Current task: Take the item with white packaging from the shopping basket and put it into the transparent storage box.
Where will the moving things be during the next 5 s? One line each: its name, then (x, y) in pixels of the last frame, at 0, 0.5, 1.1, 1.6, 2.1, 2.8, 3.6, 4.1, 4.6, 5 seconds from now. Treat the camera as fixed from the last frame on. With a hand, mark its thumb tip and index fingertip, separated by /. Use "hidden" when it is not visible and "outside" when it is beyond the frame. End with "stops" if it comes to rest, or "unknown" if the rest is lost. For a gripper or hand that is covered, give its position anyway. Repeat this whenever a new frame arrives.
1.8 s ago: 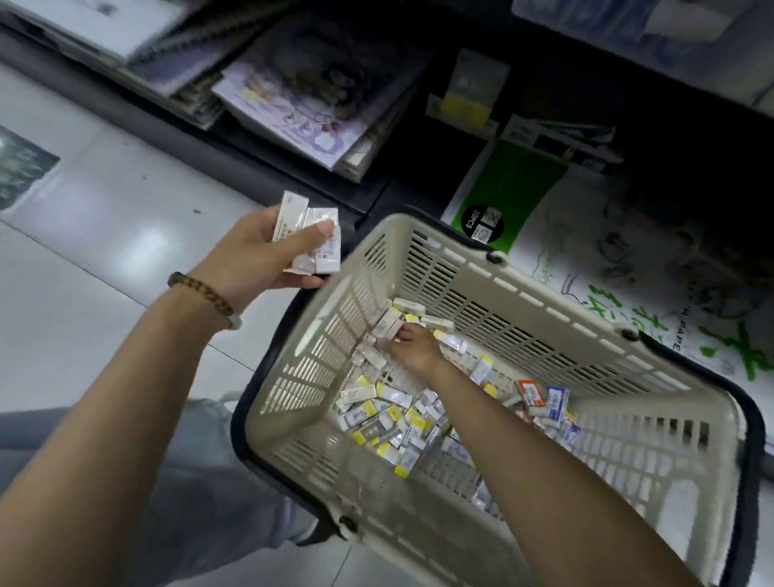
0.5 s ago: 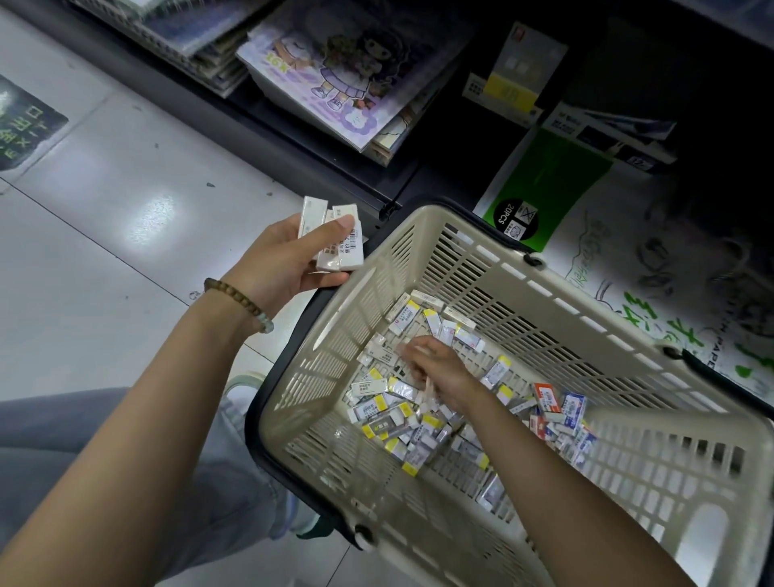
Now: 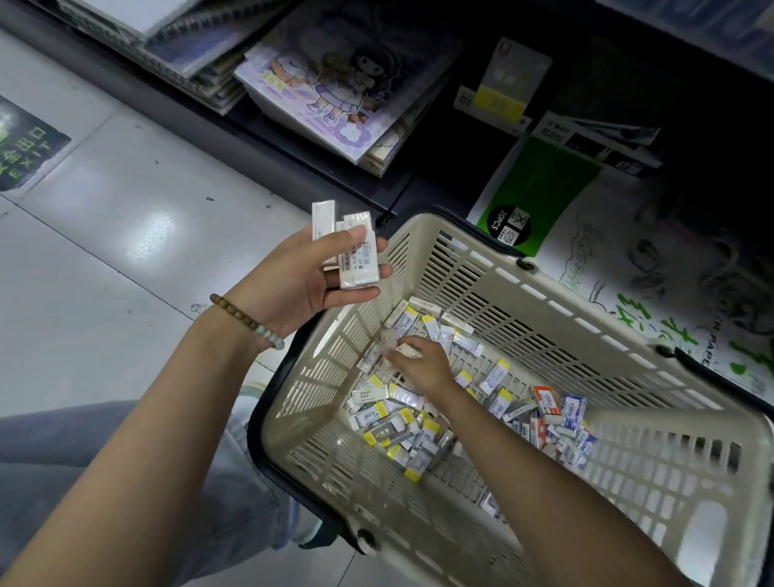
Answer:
bunch of white packaged erasers: (347, 246) (597, 358) outside outside outside outside outside outside hidden outside
white packaged eraser: (409, 351) (718, 402) outside outside outside outside outside outside outside outside
left hand: (362, 231)/(372, 224) (632, 297)/(642, 321) outside outside outside outside outside outside unknown
right hand: (384, 347)/(394, 343) (632, 368)/(631, 364) outside outside outside outside outside outside unknown

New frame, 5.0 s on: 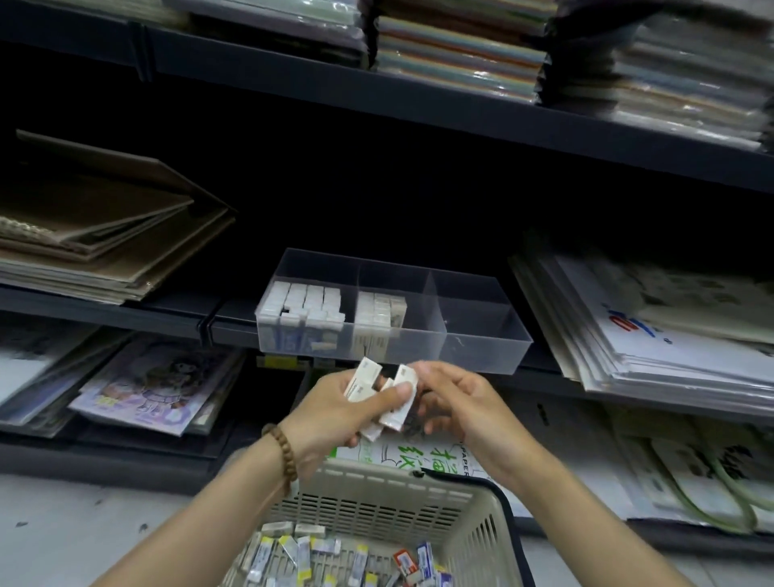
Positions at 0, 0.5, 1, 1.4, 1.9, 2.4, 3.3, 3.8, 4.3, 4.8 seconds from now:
bunch of white packaged erasers: (366, 393) (360, 399) (354, 387) (347, 379) (335, 338) (304, 322) (372, 368) (381, 355) (388, 367) (420, 302)
white packaged eraser: (400, 397) (406, 406) (392, 397) (404, 372) (425, 305) (402, 319) (400, 316) (400, 316) (400, 316) hidden
left hand: (412, 385)/(400, 398) (384, 379)/(388, 402) (398, 384)/(395, 405) (385, 365)/(390, 373) (364, 319)/(375, 329) (321, 294)/(337, 304) (386, 353)/(392, 367) (384, 346)/(389, 355) (392, 348)/(375, 350) (378, 354)/(371, 305)
right hand: (413, 368)/(394, 373) (420, 384)/(401, 384) (404, 392)/(391, 389) (424, 378)/(405, 369) (443, 306)/(429, 299) (403, 310)/(408, 303) (393, 338)/(376, 333) (401, 352)/(398, 352) (384, 367)/(375, 331) (419, 298)/(414, 282)

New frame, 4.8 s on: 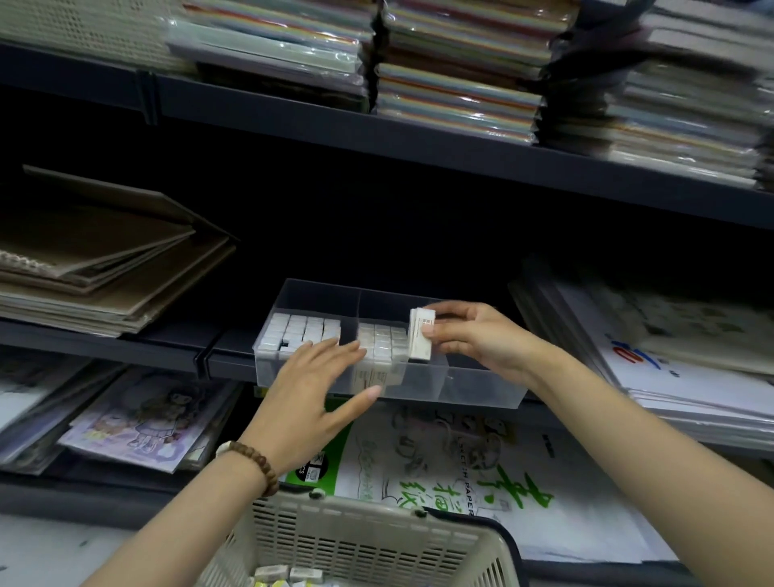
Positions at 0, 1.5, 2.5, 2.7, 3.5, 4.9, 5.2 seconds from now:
bunch of white packaged erasers: (421, 333) (400, 371) (402, 359) (402, 359) hidden hidden hidden
bunch of white packaged erasers: hidden hidden (276, 571) (276, 571) outside outside outside
left hand: (379, 392)/(372, 339) (382, 396)/(371, 345) (276, 573)/(272, 562) (272, 584)/(265, 575) outside (105, 565)/(128, 567) (102, 579)/(128, 579)
right hand: (420, 332)/(415, 314) (396, 356)/(400, 362) outside outside (310, 580)/(316, 581) outside/(267, 582) outside

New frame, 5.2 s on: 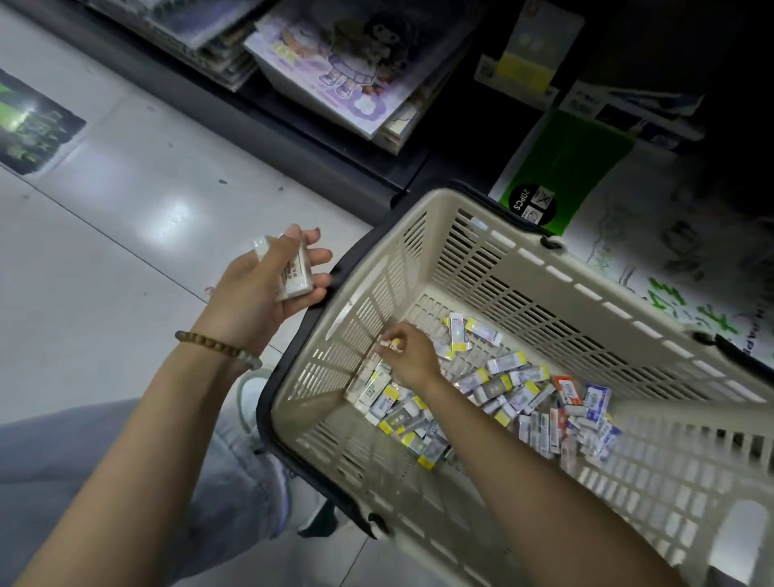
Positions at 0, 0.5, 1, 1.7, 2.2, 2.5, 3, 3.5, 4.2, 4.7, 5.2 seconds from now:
bunch of white packaged erasers: (288, 266) (296, 278) (335, 303) (244, 287) (305, 299) (241, 286) (246, 280) (428, 326) (442, 318) (428, 317) (442, 328)
white packaged eraser: (392, 345) (391, 368) (364, 284) (269, 260) hidden hidden hidden hidden hidden hidden hidden
white packaged eraser: (375, 387) (375, 387) (375, 387) (373, 393) (365, 276) (290, 282) (291, 276) hidden hidden hidden hidden
white packaged eraser: hidden (355, 389) (355, 389) (355, 389) (355, 389) (355, 389) (368, 389) (572, 294) (479, 313) hidden hidden
left hand: (296, 224)/(321, 236) (308, 232)/(333, 248) (372, 282)/(378, 267) (286, 262)/(290, 258) (328, 271)/(349, 271) (276, 258)/(282, 258) (276, 248)/(278, 252) (474, 302)/(469, 295) (470, 309)/(451, 292) (449, 305)/(437, 296) (488, 333)/(422, 291)
right hand: (376, 346)/(383, 337) (391, 371)/(395, 363) (388, 300)/(380, 285) (373, 397)/(375, 387) (382, 310)/(379, 298) (384, 346)/(382, 338) (356, 393)/(367, 382) (579, 300)/(572, 289) (483, 435)/(481, 438) (560, 436)/(563, 424) (586, 432)/(607, 410)

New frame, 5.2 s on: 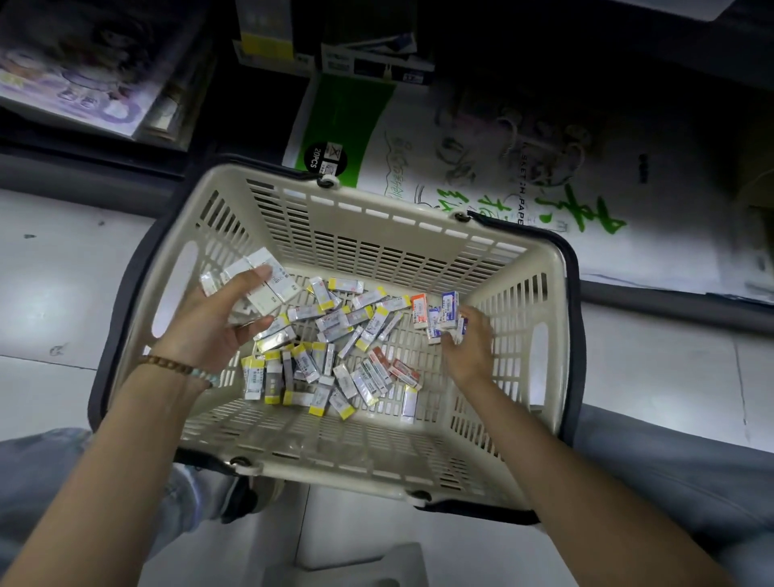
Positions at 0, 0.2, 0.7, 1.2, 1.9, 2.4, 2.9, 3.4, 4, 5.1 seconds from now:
bunch of white packaged erasers: (252, 283) (249, 284) (250, 286) (249, 297) (261, 288) (283, 83) (406, 48) outside outside outside
white packaged eraser: hidden hidden hidden (351, 371) (372, 319) outside (516, 117) outside outside outside
left hand: (270, 268)/(248, 264) (270, 268)/(245, 263) (267, 271)/(254, 273) (267, 283)/(261, 290) (271, 270)/(279, 277) (322, 52)/(351, 88) (537, 36)/(492, 48) unknown
right hand: (445, 331)/(456, 308) (413, 337)/(426, 308) (382, 348)/(383, 332) (339, 377)/(349, 363) (353, 326)/(353, 326) outside (553, 33)/(580, 35) unknown

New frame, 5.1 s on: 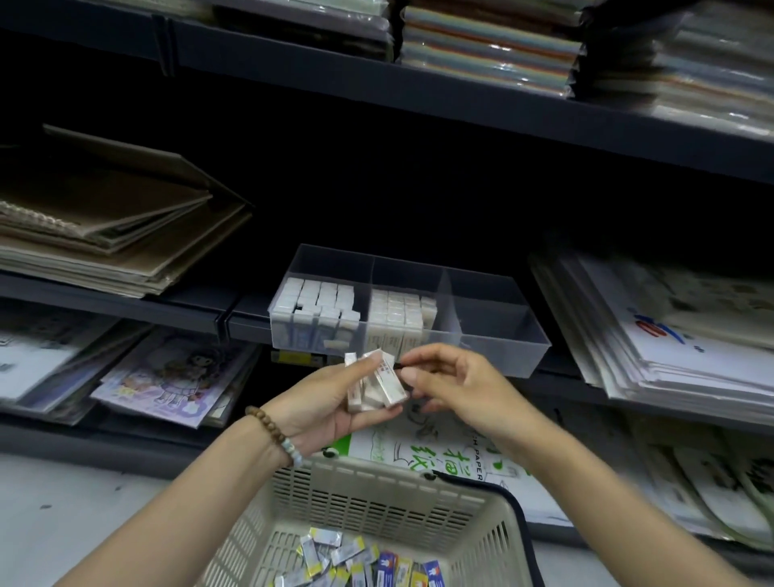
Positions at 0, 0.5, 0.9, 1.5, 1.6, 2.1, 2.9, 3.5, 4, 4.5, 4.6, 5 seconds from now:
bunch of white packaged erasers: (366, 382) (367, 392) (358, 383) (349, 366) (346, 363) (347, 362) (373, 395) (370, 398) (390, 405) (400, 397) (408, 386) (480, 315)
white packaged eraser: (389, 382) (412, 390) (412, 382) (460, 292) (455, 293) (429, 324) (438, 340) stops
white packaged eraser: hidden hidden hidden hidden hidden hidden (392, 393) (451, 386) (429, 401) (406, 396) (412, 385) (481, 314)
left hand: (388, 358)/(401, 372) (404, 394)/(402, 383) (399, 378)/(397, 371) (377, 339)/(385, 347) (373, 336)/(381, 344) (376, 336)/(380, 343) (403, 380)/(409, 380) (381, 385)/(388, 391) (396, 382)/(409, 398) (408, 404)/(412, 382) (408, 393)/(406, 366) (449, 345)/(440, 296)
right hand: (399, 377)/(396, 364) (411, 390)/(404, 370) (425, 374)/(405, 371) (472, 295)/(471, 278) (464, 292)/(465, 275) (431, 318)/(431, 304) (414, 362)/(405, 361) (444, 361)/(427, 366) (423, 400)/(408, 394) (421, 387)/(408, 373) (426, 377)/(412, 369) (499, 303)/(481, 308)

